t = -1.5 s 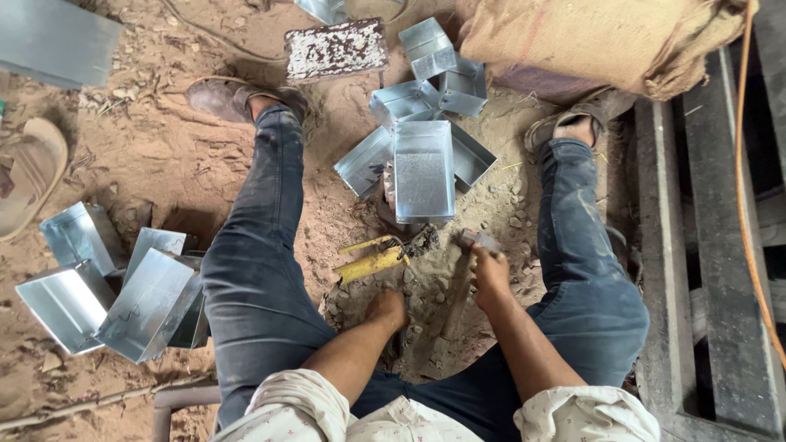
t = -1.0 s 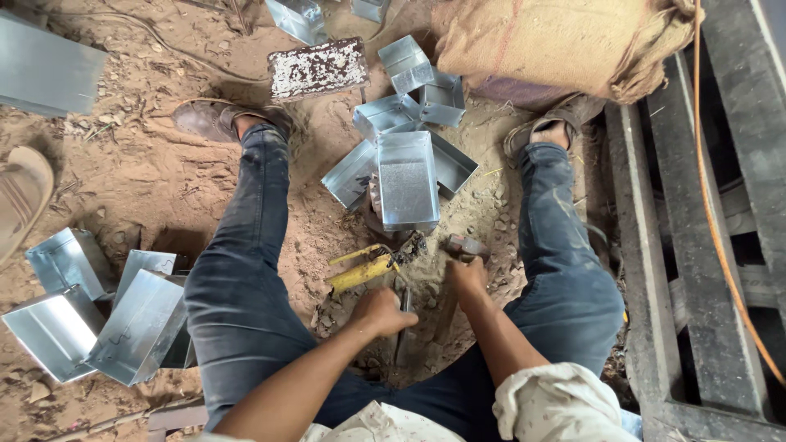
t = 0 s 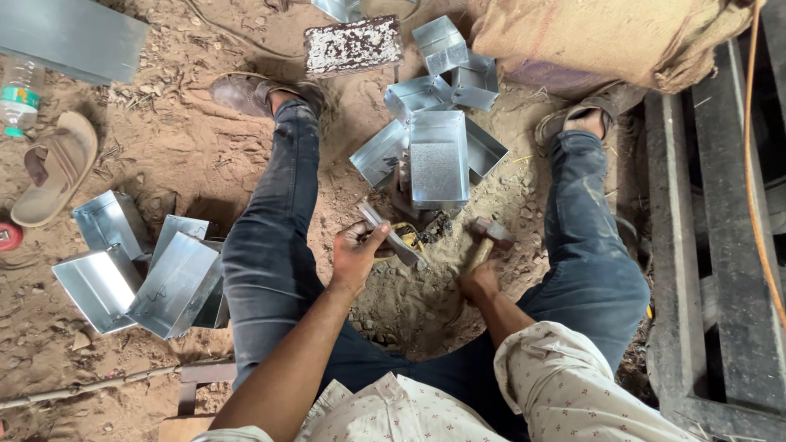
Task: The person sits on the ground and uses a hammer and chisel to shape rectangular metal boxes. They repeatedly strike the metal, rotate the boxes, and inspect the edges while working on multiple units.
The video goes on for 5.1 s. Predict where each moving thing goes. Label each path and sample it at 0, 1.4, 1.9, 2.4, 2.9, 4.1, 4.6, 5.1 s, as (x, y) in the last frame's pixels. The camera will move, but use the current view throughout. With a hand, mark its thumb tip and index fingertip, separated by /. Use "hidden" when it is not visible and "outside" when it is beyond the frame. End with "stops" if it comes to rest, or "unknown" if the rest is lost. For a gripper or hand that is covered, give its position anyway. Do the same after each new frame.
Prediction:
wooden-handled hammer: (480, 254) (548, 226) (544, 216) stops
steel chisel: (392, 237) (378, 229) (381, 229) (381, 229) (382, 227) (436, 132) stops
left hand: (384, 227)/(389, 229) (374, 216)/(374, 219) (374, 215)/(376, 222) (374, 215)/(378, 223) (373, 215)/(377, 221) (450, 148)/(441, 126) stops
right hand: (459, 278)/(498, 263) (521, 243)/(519, 246) (516, 239)/(516, 245) (517, 237)/(515, 244) (515, 237)/(514, 243) (516, 229)/(513, 238) stops

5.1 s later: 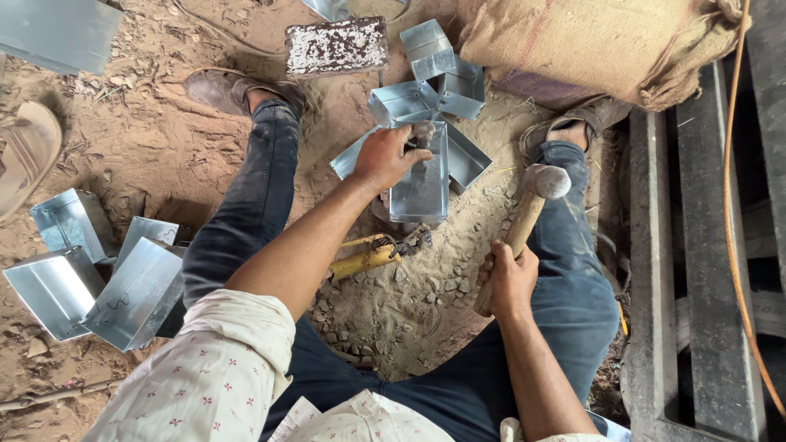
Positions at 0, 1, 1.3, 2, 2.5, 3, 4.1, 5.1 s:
rectangular sheet-metal box: (421, 178) (421, 178) (421, 178) (421, 178) (421, 178) (421, 178) (428, 203) (418, 213)
wooden-handled hammer: (523, 225) (519, 224) (541, 225) (521, 194) (504, 168) (464, 249) (428, 305) (428, 305)
steel chisel: (421, 138) (422, 140) (424, 143) (430, 150) (422, 147) (348, 201) (370, 245) (329, 231)
left hand: (433, 158)/(423, 134) (432, 164)/(426, 138) (433, 164)/(424, 144) (438, 171)/(431, 148) (434, 164)/(426, 156) (379, 193)/(367, 204) (391, 255)/(390, 231) (344, 223)/(343, 223)
right hand: (497, 241)/(494, 249) (496, 243)/(493, 253) (516, 248)/(509, 262) (501, 145)/(514, 170) (526, 208)/(515, 227) (455, 266)/(458, 277) (447, 251)/(439, 222) (421, 271)/(446, 209)

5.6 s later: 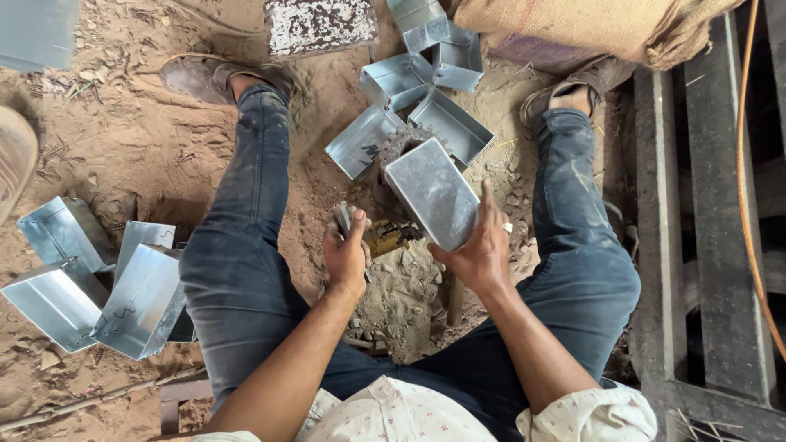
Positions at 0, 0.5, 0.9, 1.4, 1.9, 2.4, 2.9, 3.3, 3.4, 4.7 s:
rectangular sheet-metal box: (431, 194) (435, 179) (434, 182) (430, 185) (423, 183) (424, 180) stops
steel chisel: (348, 231) (371, 237) (379, 243) (378, 241) (373, 247) stops
left hand: (359, 213)/(357, 215) (383, 231)/(385, 217) (396, 239)/(398, 219) (394, 236)/(395, 220) (383, 233)/(385, 233) (379, 232)/(378, 235) (378, 231)/(377, 234) (377, 229)/(375, 235) (377, 229)/(376, 236) (375, 228)/(377, 229)
right hand: (431, 252)/(496, 180) (430, 245)/(522, 185) (430, 245)/(519, 189) (428, 248)/(509, 195) (423, 249)/(503, 193) (426, 245)/(512, 193) (426, 248)/(510, 200) (424, 249)/(511, 199) (422, 249)/(512, 196) (425, 249)/(509, 193)

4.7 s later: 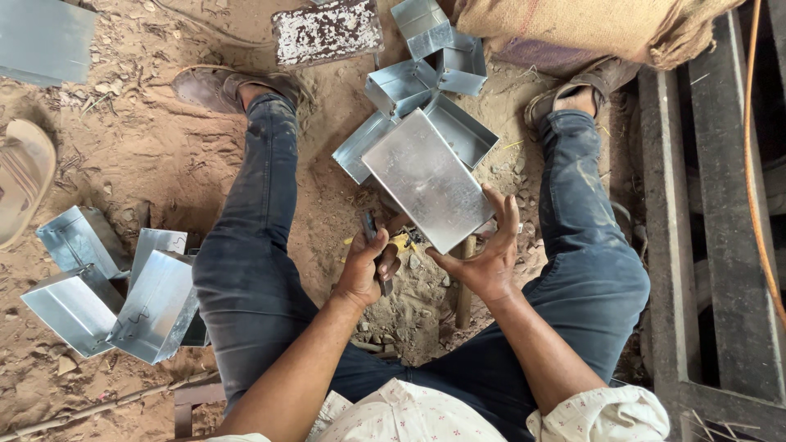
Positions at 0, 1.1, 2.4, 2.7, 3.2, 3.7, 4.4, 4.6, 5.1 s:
rectangular sheet-metal box: (427, 180) (423, 184) (427, 160) (425, 169) stops
wooden-handled hammer: (464, 295) (464, 295) (464, 295) (464, 295) (471, 252) (470, 255) (485, 236) (530, 199) (535, 181)
steel chisel: (376, 249) (358, 240) (376, 180) (415, 128) (421, 131) (421, 134) (429, 128) (427, 132) (435, 140)
left hand: (380, 232)/(382, 233) (343, 213)/(359, 219) (400, 186)/(397, 165) (433, 140)/(425, 119) (434, 148)/(426, 129) (432, 149)/(422, 131) (438, 151)/(430, 135) (438, 152)/(433, 131) (443, 160)/(430, 144)
right hand: (430, 252)/(512, 195) (480, 205)/(431, 207) (478, 199)/(419, 193) (515, 216)/(478, 214) (459, 269)/(474, 271) (460, 280)/(479, 278) (479, 232)/(477, 249) (554, 225)/(542, 231) (540, 157)/(526, 182)

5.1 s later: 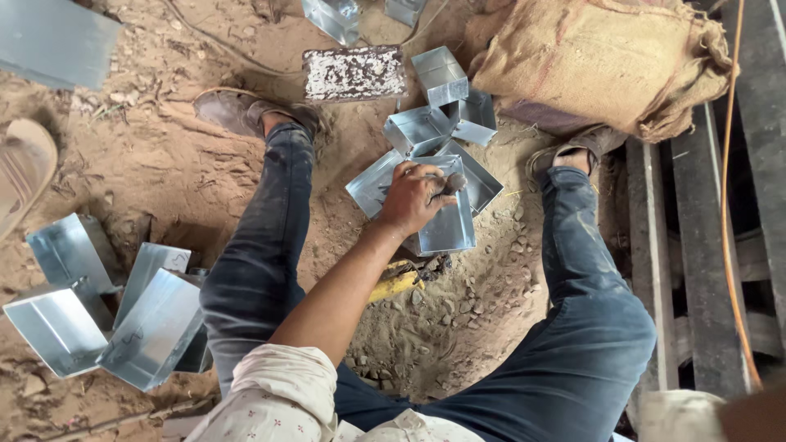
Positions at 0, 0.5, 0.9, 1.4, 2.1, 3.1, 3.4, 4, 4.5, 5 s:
wooden-handled hammer: (616, 258) (643, 241) (776, 387) (748, 366) (713, 340) (591, 230) (542, 255) (485, 272) (486, 304) (486, 304)
steel chisel: (450, 185) (445, 169) (445, 181) (445, 182) (444, 179) (438, 174) (354, 220) (388, 321) (390, 335) (393, 334)
left hand: (456, 205)/(444, 189) (454, 188)/(442, 171) (454, 201)/(438, 183) (452, 203)/(437, 187) (452, 199)/(439, 182) (451, 195)/(438, 177) (371, 209)/(374, 198) (414, 318)/(409, 323) (404, 317)/(392, 315) (404, 316)/(398, 320)
right hand: (552, 215)/(538, 237) (619, 274)/(591, 287) (702, 260)/(660, 270) (576, 219)/(556, 239) (717, 252)/(662, 263) (578, 234)/(557, 257) (514, 265)/(510, 277) (464, 289)/(473, 298) (473, 255)/(481, 241) (472, 253)/(477, 239)

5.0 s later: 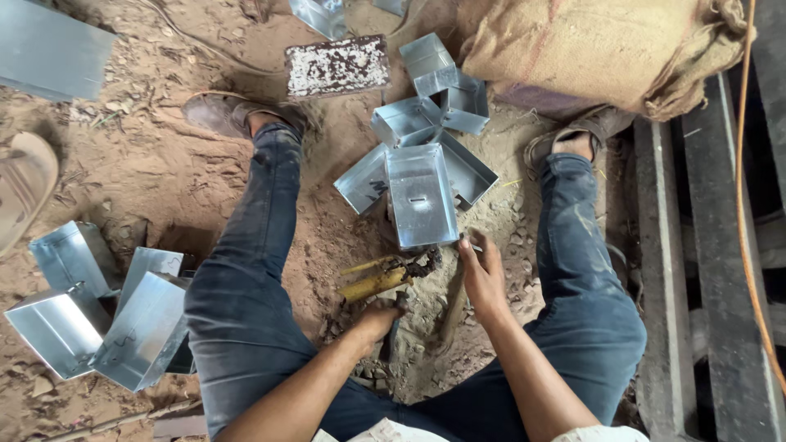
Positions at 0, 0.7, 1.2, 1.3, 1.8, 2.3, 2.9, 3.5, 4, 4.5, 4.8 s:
rectangular sheet-metal box: (421, 196) (423, 200) (379, 236) (370, 246) (363, 247) (367, 249) (370, 251) (370, 250) (369, 250) (375, 260) (397, 274)
left hand: (403, 308)/(398, 313) (372, 258)/(381, 270) (339, 264)/(368, 231) (338, 261)/(364, 232) (333, 252)/(359, 237) (334, 257)/(362, 238) (333, 256)/(364, 240) (333, 256)/(363, 239) (334, 255)/(364, 239) (347, 262)/(374, 245) (371, 268)/(387, 264)
right hand: (464, 243)/(472, 229) (454, 242)/(441, 236) (426, 271)/(412, 247) (419, 276)/(407, 254) (419, 274)/(405, 256) (423, 270)/(404, 258) (426, 267)/(405, 257) (426, 265)/(406, 255) (433, 262)/(405, 256) (417, 275)/(438, 228) (388, 280)/(396, 250)

